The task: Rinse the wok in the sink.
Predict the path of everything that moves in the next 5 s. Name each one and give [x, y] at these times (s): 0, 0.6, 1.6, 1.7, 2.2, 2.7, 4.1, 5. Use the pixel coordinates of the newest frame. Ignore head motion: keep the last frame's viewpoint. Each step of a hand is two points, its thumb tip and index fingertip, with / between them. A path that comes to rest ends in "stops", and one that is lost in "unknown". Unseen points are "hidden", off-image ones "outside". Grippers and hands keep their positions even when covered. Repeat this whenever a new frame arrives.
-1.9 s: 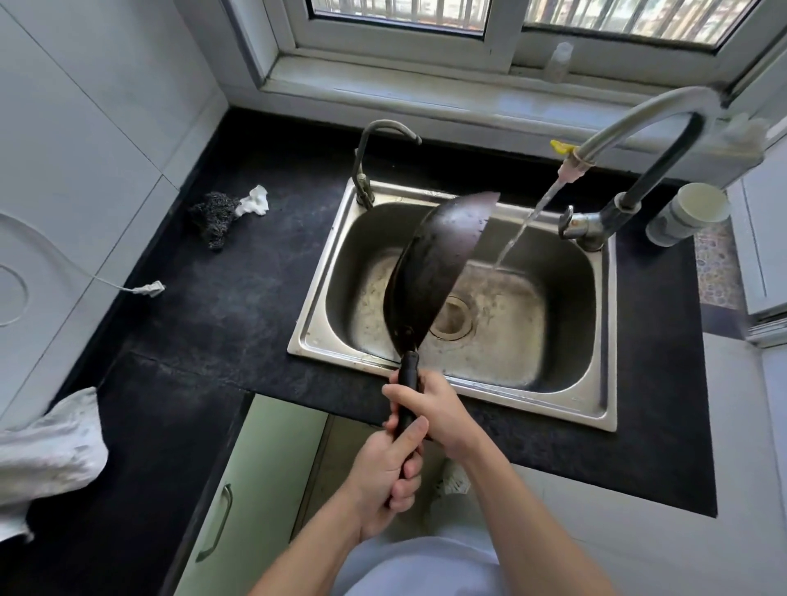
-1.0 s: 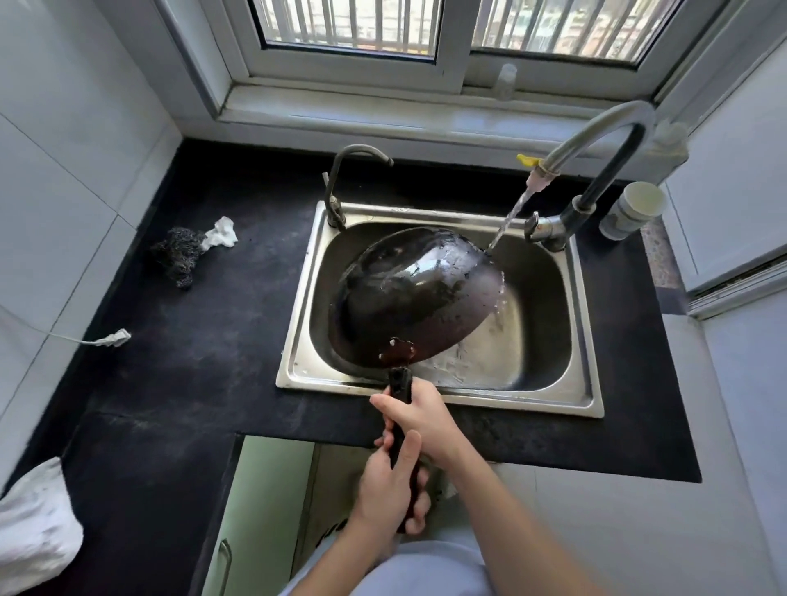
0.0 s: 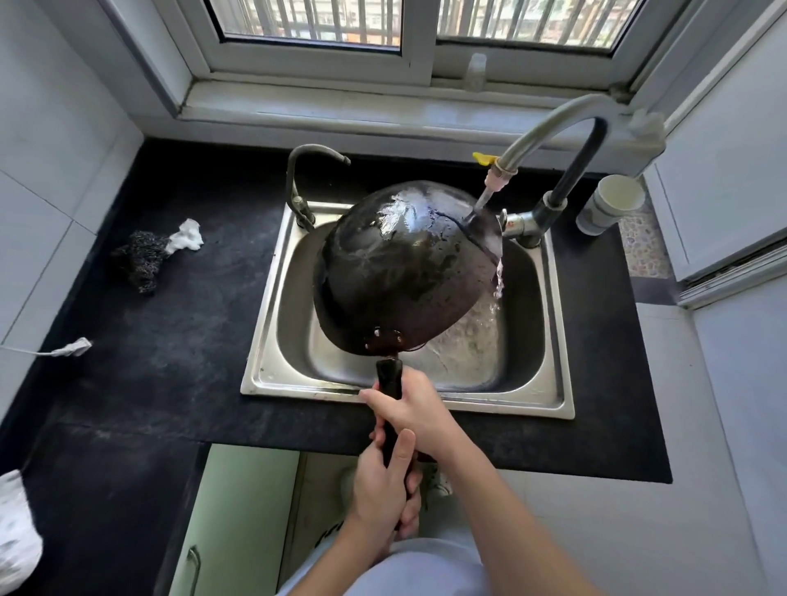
dark wok with black handle: [407, 268] [426, 226] [473, 213] [473, 214] [416, 238] [389, 288] [457, 307] [461, 305]
left hand: [409, 434]/[409, 469] [438, 378]/[439, 400] [478, 363]/[482, 388] [479, 366]/[481, 392] [434, 393]/[446, 426] [382, 459]/[389, 474] [424, 442]/[418, 438] [438, 434]/[442, 479]
right hand: [362, 393]/[377, 397] [390, 345]/[407, 349] [438, 328]/[454, 332] [438, 331]/[453, 336] [392, 364]/[408, 367] [344, 415]/[354, 420] [405, 397]/[413, 405] [421, 398]/[425, 407]

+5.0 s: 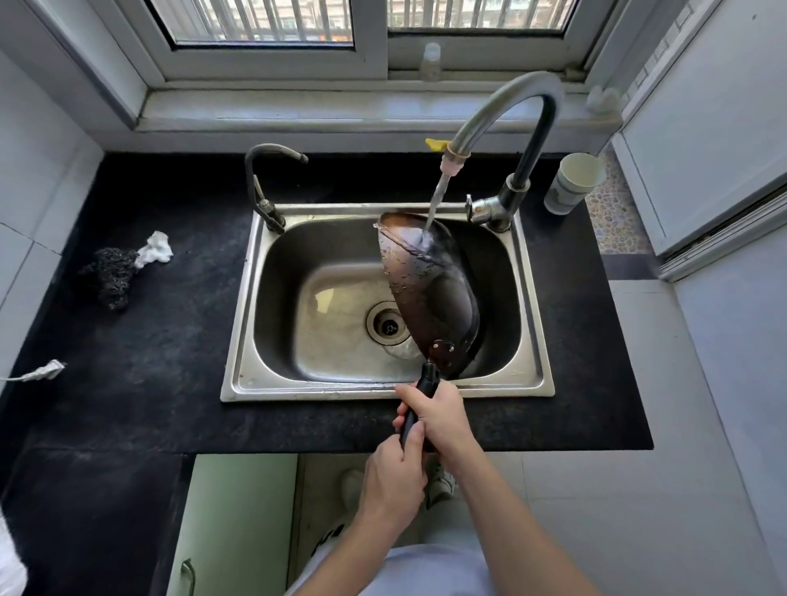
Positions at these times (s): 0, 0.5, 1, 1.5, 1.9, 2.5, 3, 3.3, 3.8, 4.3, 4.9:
dark wok with black handle: [430, 292] [446, 284] [445, 277] [440, 271] [463, 244] [450, 227] [458, 228] [471, 242] [471, 260] [457, 291] [426, 277]
left hand: [416, 422]/[423, 465] [437, 420]/[438, 451] [497, 396]/[493, 433] [509, 381]/[504, 412] [545, 333]/[552, 367] [545, 274]/[544, 303] [554, 277]/[560, 308] [570, 308]/[587, 334] [552, 364]/[549, 396] [510, 428]/[505, 461] [490, 408]/[498, 435]
right hand: [399, 388]/[404, 397] [409, 393]/[417, 400] [440, 383]/[459, 388] [446, 375]/[466, 378] [487, 344]/[510, 338] [497, 298]/[523, 291] [509, 302]/[532, 293] [510, 326]/[534, 321] [488, 360]/[510, 362] [450, 401]/[472, 407] [436, 382]/[451, 394]

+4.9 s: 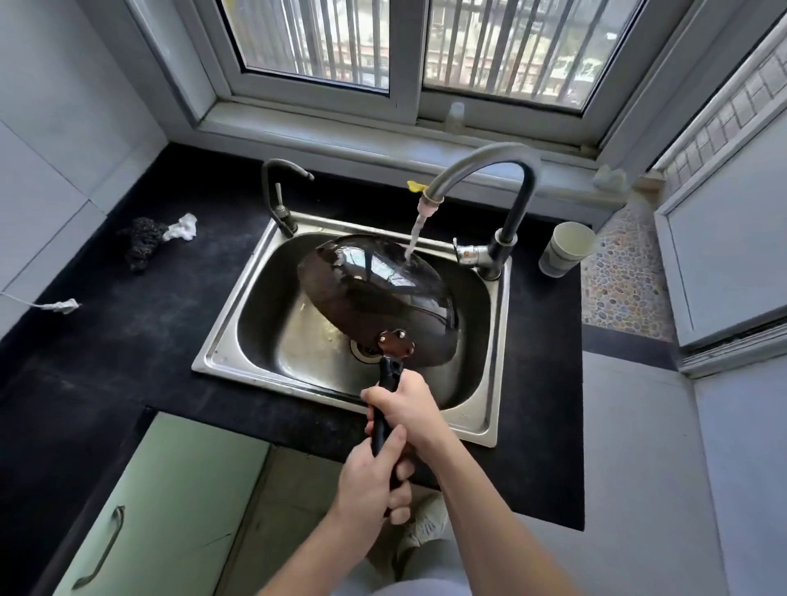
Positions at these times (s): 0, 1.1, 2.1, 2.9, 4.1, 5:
dark wok with black handle: [380, 299] [398, 306] [325, 271] [295, 274] [364, 305] [361, 307]
left hand: [403, 431]/[402, 458] [415, 437]/[433, 474] [315, 403]/[317, 438] [274, 397]/[280, 409] [337, 446]/[327, 458] [339, 446]/[319, 446]
right hand: [369, 398]/[376, 410] [387, 406]/[403, 415] [296, 376]/[306, 390] [263, 377]/[274, 391] [308, 400]/[316, 420] [432, 250]/[451, 263]

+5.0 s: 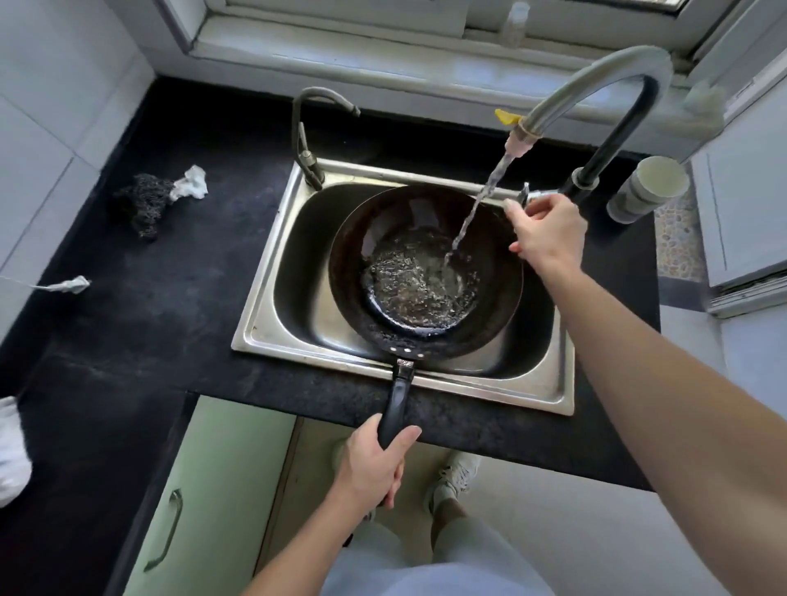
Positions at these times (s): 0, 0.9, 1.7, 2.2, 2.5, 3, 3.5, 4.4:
dark wok with black handle: [425, 273] [427, 273] [415, 279] [411, 284] [391, 279] [376, 273] [369, 250] [379, 244]
left hand: [415, 429]/[396, 432] [418, 429]/[400, 438] [404, 421]/[404, 446] [395, 425]/[393, 459] [371, 431]/[367, 467] [360, 450]/[351, 493] [364, 425]/[360, 464] [371, 424]/[366, 457]
right hand: [506, 199]/[524, 214] [532, 186]/[564, 191] [399, 386]/[397, 405] [367, 394]/[376, 407] [340, 384]/[352, 395] [329, 399]/[340, 404] [326, 381]/[337, 379] [333, 379]/[345, 380]

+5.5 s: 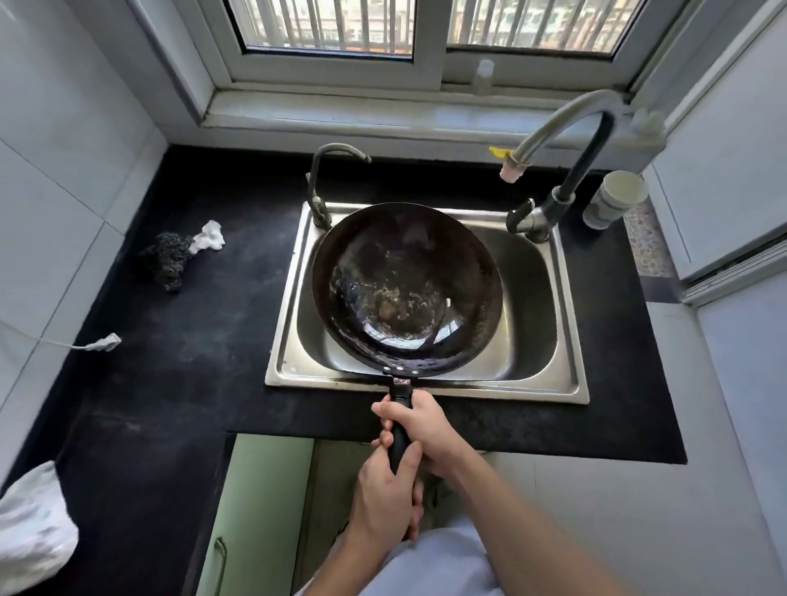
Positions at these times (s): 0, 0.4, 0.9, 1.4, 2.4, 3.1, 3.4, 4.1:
dark wok with black handle: [407, 289] [445, 273] [430, 286] [444, 286] [411, 299] [412, 280] [405, 275] [392, 269]
left hand: [413, 445]/[413, 479] [435, 428]/[434, 451] [433, 441]/[435, 477] [451, 438]/[452, 474] [424, 466]/[421, 490] [437, 432]/[462, 463] [427, 439]/[444, 477] [420, 435]/[437, 476]
right hand: [374, 411]/[384, 414] [399, 393]/[411, 397] [395, 406]/[406, 411] [410, 406]/[422, 409] [372, 423]/[395, 435] [394, 414]/[411, 419] [383, 418]/[405, 418] [373, 415]/[392, 413]

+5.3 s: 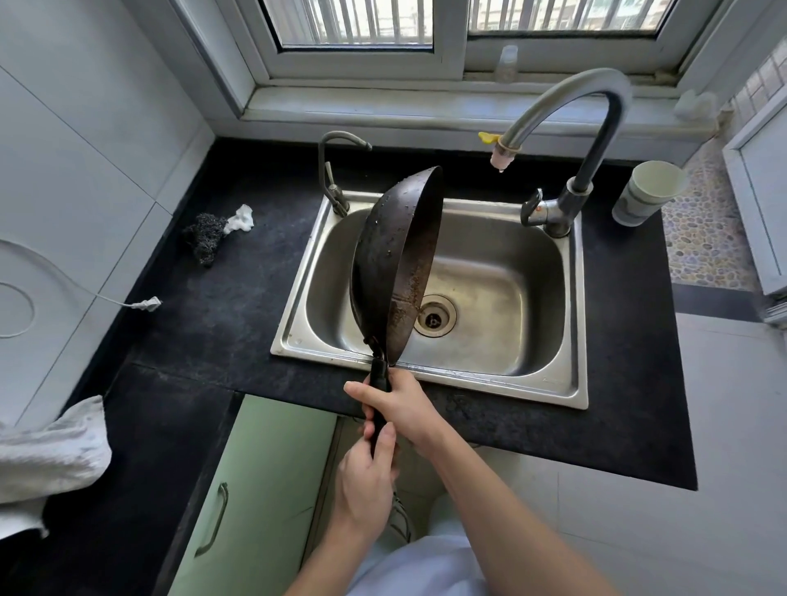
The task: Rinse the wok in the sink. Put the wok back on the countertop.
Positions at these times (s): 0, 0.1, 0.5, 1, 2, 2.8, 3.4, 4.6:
dark wok with black handle: [397, 265] [398, 266] [404, 267] [400, 266] [401, 266] [397, 299] [382, 301] [153, 536]
left hand: [386, 428]/[393, 460] [386, 428]/[392, 462] [390, 430]/[397, 464] [389, 434]/[398, 468] [398, 439]/[402, 471] [410, 451]/[439, 481] [393, 476]/[401, 510] outside
right hand: [347, 388]/[366, 395] [348, 390]/[366, 395] [352, 394]/[371, 399] [351, 400]/[368, 401] [355, 400]/[373, 404] [371, 424]/[386, 426] [350, 440]/[368, 439] outside

